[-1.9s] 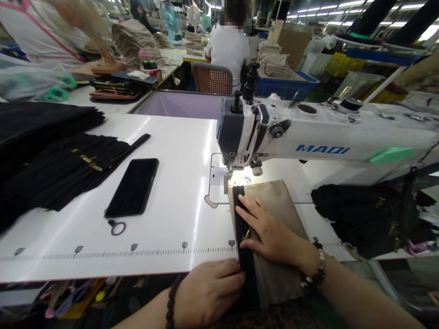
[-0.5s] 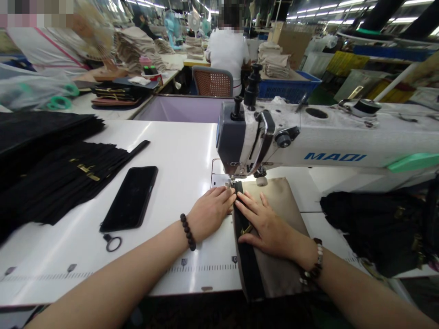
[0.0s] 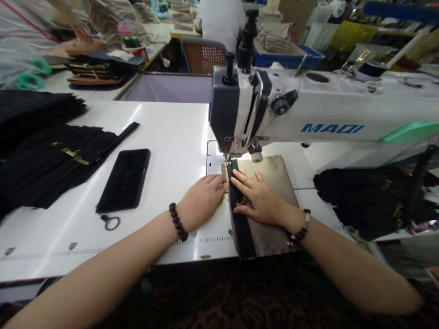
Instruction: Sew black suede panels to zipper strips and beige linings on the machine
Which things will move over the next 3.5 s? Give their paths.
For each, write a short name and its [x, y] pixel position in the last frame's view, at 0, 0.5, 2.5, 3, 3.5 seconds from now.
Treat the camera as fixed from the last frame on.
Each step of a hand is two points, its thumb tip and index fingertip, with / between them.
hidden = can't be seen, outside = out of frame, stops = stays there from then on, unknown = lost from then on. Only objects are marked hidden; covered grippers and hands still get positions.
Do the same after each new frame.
left hand: [227, 196]/[230, 190] [247, 262]/[252, 253] unknown
right hand: [234, 211]/[230, 180] [234, 215]/[231, 182] [235, 220]/[232, 181] stops

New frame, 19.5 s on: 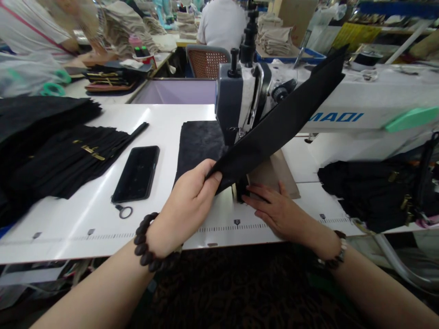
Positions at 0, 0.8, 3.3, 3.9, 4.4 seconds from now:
beige lining with black zipper strip: [274, 175] [274, 175] hidden [282, 169] [280, 165]
black suede panel: [230, 164] [231, 163] [234, 189] stops
left hand: [220, 171]/[222, 183] [223, 173]/[223, 185] [234, 211]/[245, 204] [236, 212]/[244, 205] [240, 218]/[243, 206]

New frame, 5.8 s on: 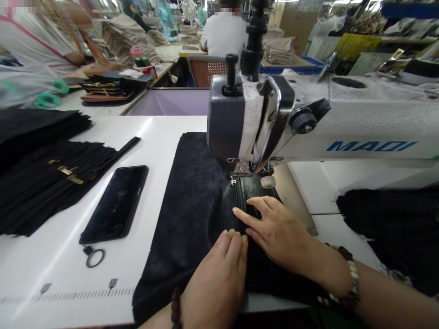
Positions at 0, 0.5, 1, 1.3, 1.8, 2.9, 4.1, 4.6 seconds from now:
beige lining with black zipper strip: [292, 195] [291, 194] [289, 190] [288, 186] [286, 179] [288, 177] hidden hidden
black suede panel: [223, 224] [222, 217] [221, 212] [220, 204] [215, 192] [206, 181] [204, 178] [203, 177]
left hand: [236, 260]/[246, 238] [238, 257]/[244, 234] [239, 248]/[243, 224] [237, 237]/[243, 217] [234, 218]/[242, 206] [229, 202]/[241, 196] [229, 198]/[238, 195] [229, 195]/[239, 192]
right hand: [249, 226]/[235, 210] [248, 223]/[238, 206] [249, 216]/[239, 200] [249, 209]/[240, 194] [247, 197]/[238, 182] [251, 184]/[246, 191] [252, 183]/[250, 190] [255, 185]/[253, 191]

